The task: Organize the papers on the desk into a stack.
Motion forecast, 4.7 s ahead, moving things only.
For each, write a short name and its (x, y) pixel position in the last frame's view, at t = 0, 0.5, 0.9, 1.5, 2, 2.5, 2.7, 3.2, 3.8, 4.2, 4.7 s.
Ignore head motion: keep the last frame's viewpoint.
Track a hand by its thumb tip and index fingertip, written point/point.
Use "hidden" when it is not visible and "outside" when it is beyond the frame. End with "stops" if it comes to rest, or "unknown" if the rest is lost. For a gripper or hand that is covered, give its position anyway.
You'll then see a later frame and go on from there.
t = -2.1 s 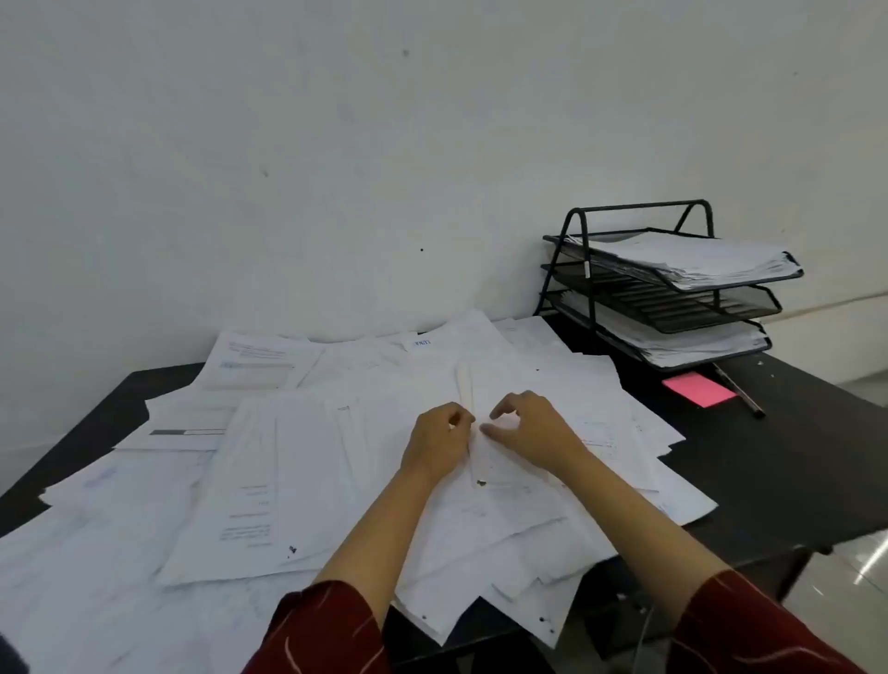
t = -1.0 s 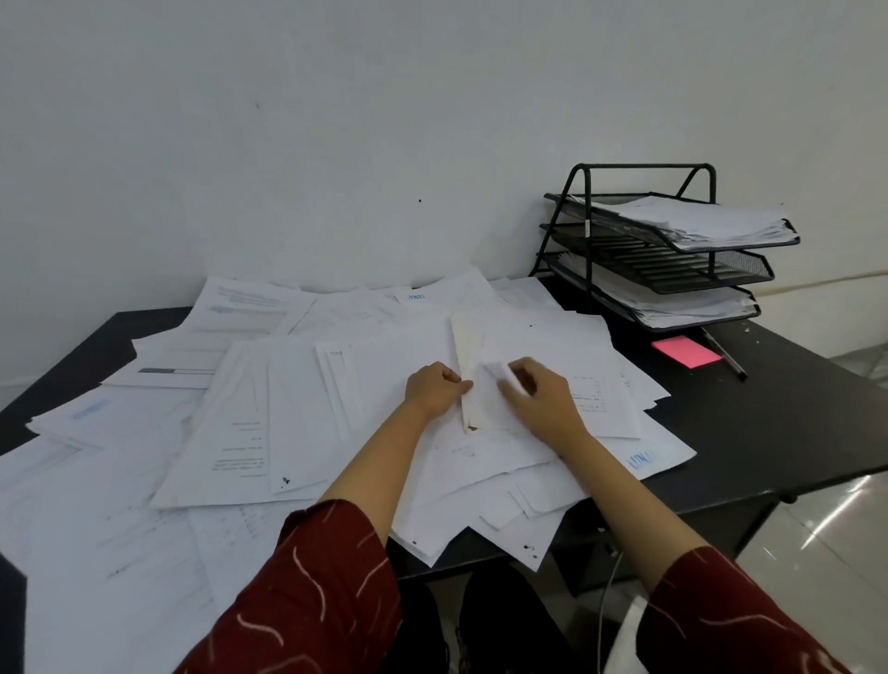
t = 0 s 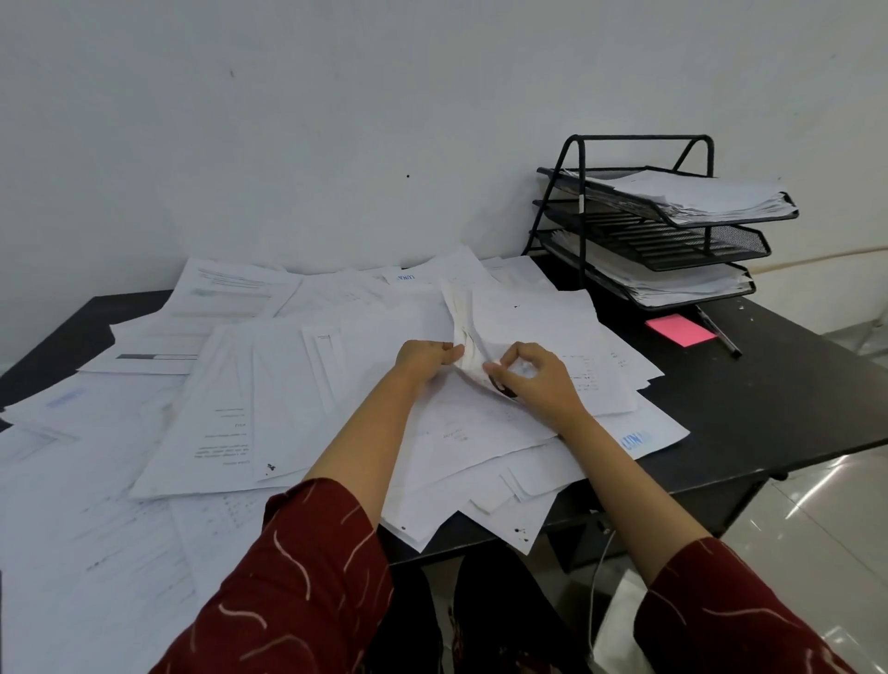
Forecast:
stack of white papers with a mostly blank top sheet: (541, 350) (543, 352) (536, 351) (483, 366) (440, 383) (449, 264) (457, 247) (454, 264) (456, 269) (457, 250) (455, 258)
left hand: (465, 346)/(452, 347) (438, 328)/(463, 347) (381, 376)/(327, 359) (378, 350)/(370, 368) (383, 372)/(370, 366) (382, 255)/(355, 242) (384, 223)/(334, 213) (389, 208)/(335, 184) (382, 224)/(363, 185) (376, 195)/(359, 167) (392, 202)/(351, 166)
right hand: (484, 367)/(503, 375) (472, 395)/(488, 340) (490, 351)/(492, 336) (455, 352)/(456, 337) (447, 361)/(441, 365) (500, 252)/(518, 238) (502, 229)/(534, 206) (523, 221)/(556, 196) (529, 238)/(549, 199) (524, 212)/(532, 188) (533, 231)/(541, 196)

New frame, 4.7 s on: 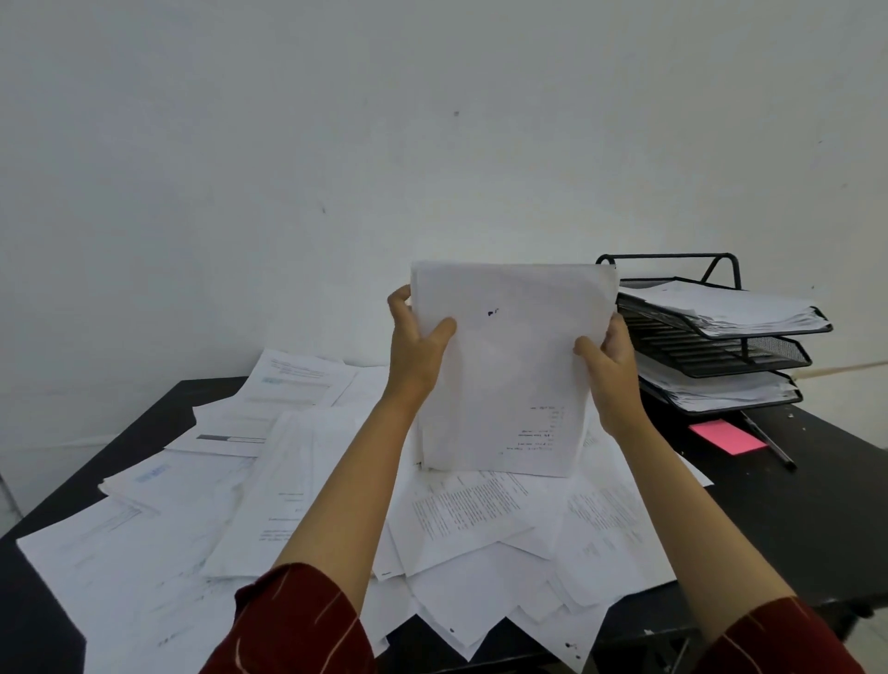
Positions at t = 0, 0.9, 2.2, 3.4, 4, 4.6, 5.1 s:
stack of white papers with a mostly blank top sheet: (506, 368) (515, 366) (786, 517) (728, 495) stops
stack of printed papers with a blue stamp: (461, 509) (461, 509) (461, 509) (445, 488) (440, 473) (455, 464) (486, 473)
left hand: (453, 318)/(421, 290) (447, 387)/(439, 369) (692, 489)/(685, 479) (415, 460)/(367, 444) (405, 442)/(388, 426) (415, 424)/(409, 426) (452, 432)/(445, 430)
right hand: (573, 344)/(579, 314) (554, 378)/(560, 358) (818, 482)/(823, 464) (478, 455)/(507, 439) (527, 445)/(588, 436) (547, 423)/(551, 424) (541, 391)/(524, 416)

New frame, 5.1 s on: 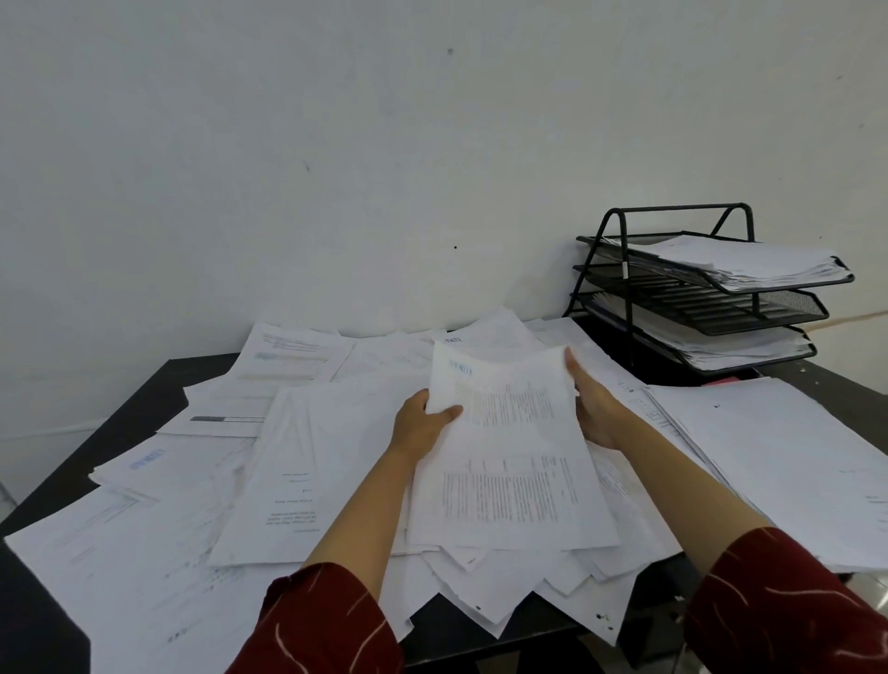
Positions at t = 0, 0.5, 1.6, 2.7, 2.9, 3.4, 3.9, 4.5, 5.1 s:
stack of printed papers with a blue stamp: (509, 447) (568, 423) (576, 370) (481, 448) (483, 458) (485, 455) (482, 445) (479, 460) (463, 457)
left hand: (462, 403)/(453, 401) (420, 425)/(363, 420) (397, 404)/(374, 380) (372, 368)/(402, 396) (359, 428)/(322, 426) (352, 414)/(346, 432) (386, 405)/(376, 410) (334, 437)/(303, 429) (396, 377)/(385, 385)
right hand: (554, 356)/(535, 382) (599, 375)/(608, 363) (605, 332)/(616, 323) (499, 382)/(518, 359) (496, 396)/(523, 367) (497, 396)/(512, 381) (500, 386)/(509, 372) (485, 402)/(509, 376) (476, 395)/(495, 382)

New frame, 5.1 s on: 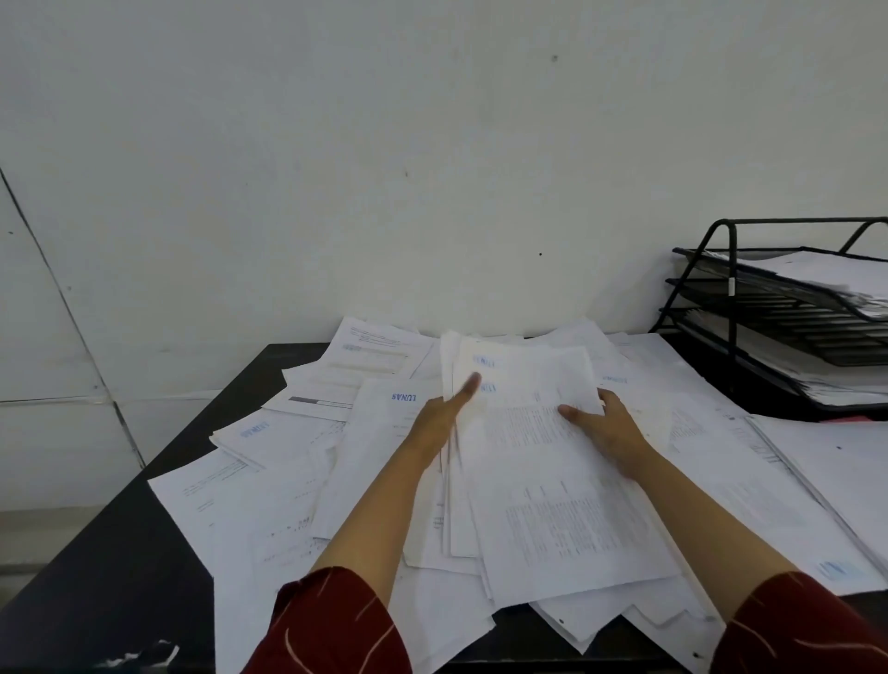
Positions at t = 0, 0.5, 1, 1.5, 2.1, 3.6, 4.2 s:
stack of printed papers with a blue stamp: (544, 466) (548, 342) (556, 315) (545, 339) (541, 349) (559, 343) (814, 436)
left hand: (484, 378)/(469, 385) (503, 301)/(490, 283) (524, 258)/(500, 244) (484, 286)/(464, 258) (482, 342)/(462, 321) (502, 363)/(488, 337) (713, 419)/(726, 412)
right hand: (559, 405)/(578, 393) (593, 291)/(597, 277) (621, 286)/(641, 256) (612, 324)/(620, 300) (599, 350)/(605, 322) (605, 364)/(617, 337) outside

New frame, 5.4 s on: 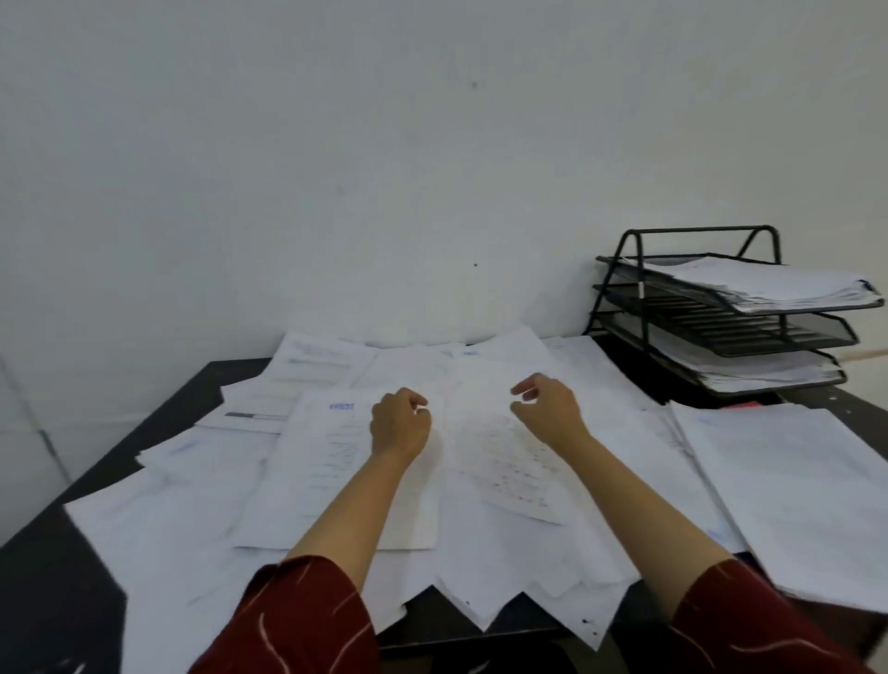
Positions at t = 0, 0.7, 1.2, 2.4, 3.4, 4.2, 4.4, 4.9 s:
stack of handwritten papers: (340, 466) (333, 463) (334, 455) (317, 465) (340, 489) (341, 491) (343, 490) (335, 481)
left hand: (418, 409)/(424, 403) (335, 443)/(284, 424) (348, 423)/(334, 421) (355, 414)/(324, 411) (364, 451)/(346, 419) (365, 451)/(349, 421) (365, 450)/(345, 419) (331, 409)/(335, 412)
right hand: (514, 407)/(514, 395) (441, 426)/(460, 433) (450, 409)/(483, 403) (428, 404)/(447, 396) (529, 433)/(581, 427) (578, 349)/(578, 349) (602, 287)/(603, 288) (468, 403)/(480, 400)

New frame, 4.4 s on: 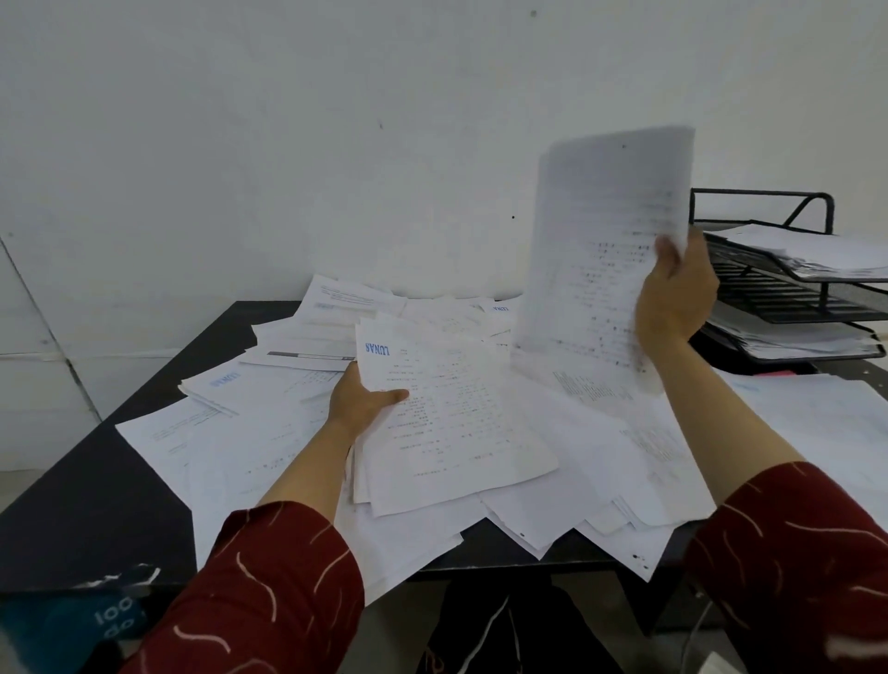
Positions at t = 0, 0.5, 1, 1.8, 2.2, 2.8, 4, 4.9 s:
stack of handwritten papers: (441, 414) (450, 404) (457, 351) (486, 289) (489, 289) (620, 352) (822, 457) (857, 465)
left hand: (409, 392)/(388, 362) (378, 349)/(377, 354) (418, 328)/(397, 304) (429, 283)/(416, 265) (439, 306)/(425, 283) (548, 333)/(544, 322) (719, 420)/(724, 415) (575, 403)/(532, 369)
right hand: (675, 239)/(672, 241) (512, 353)/(523, 352) (494, 322)/(518, 318) (536, 297)/(536, 279) (532, 299)/(536, 285) (677, 322)/(674, 320) (871, 426)/outside (612, 394)/(669, 382)

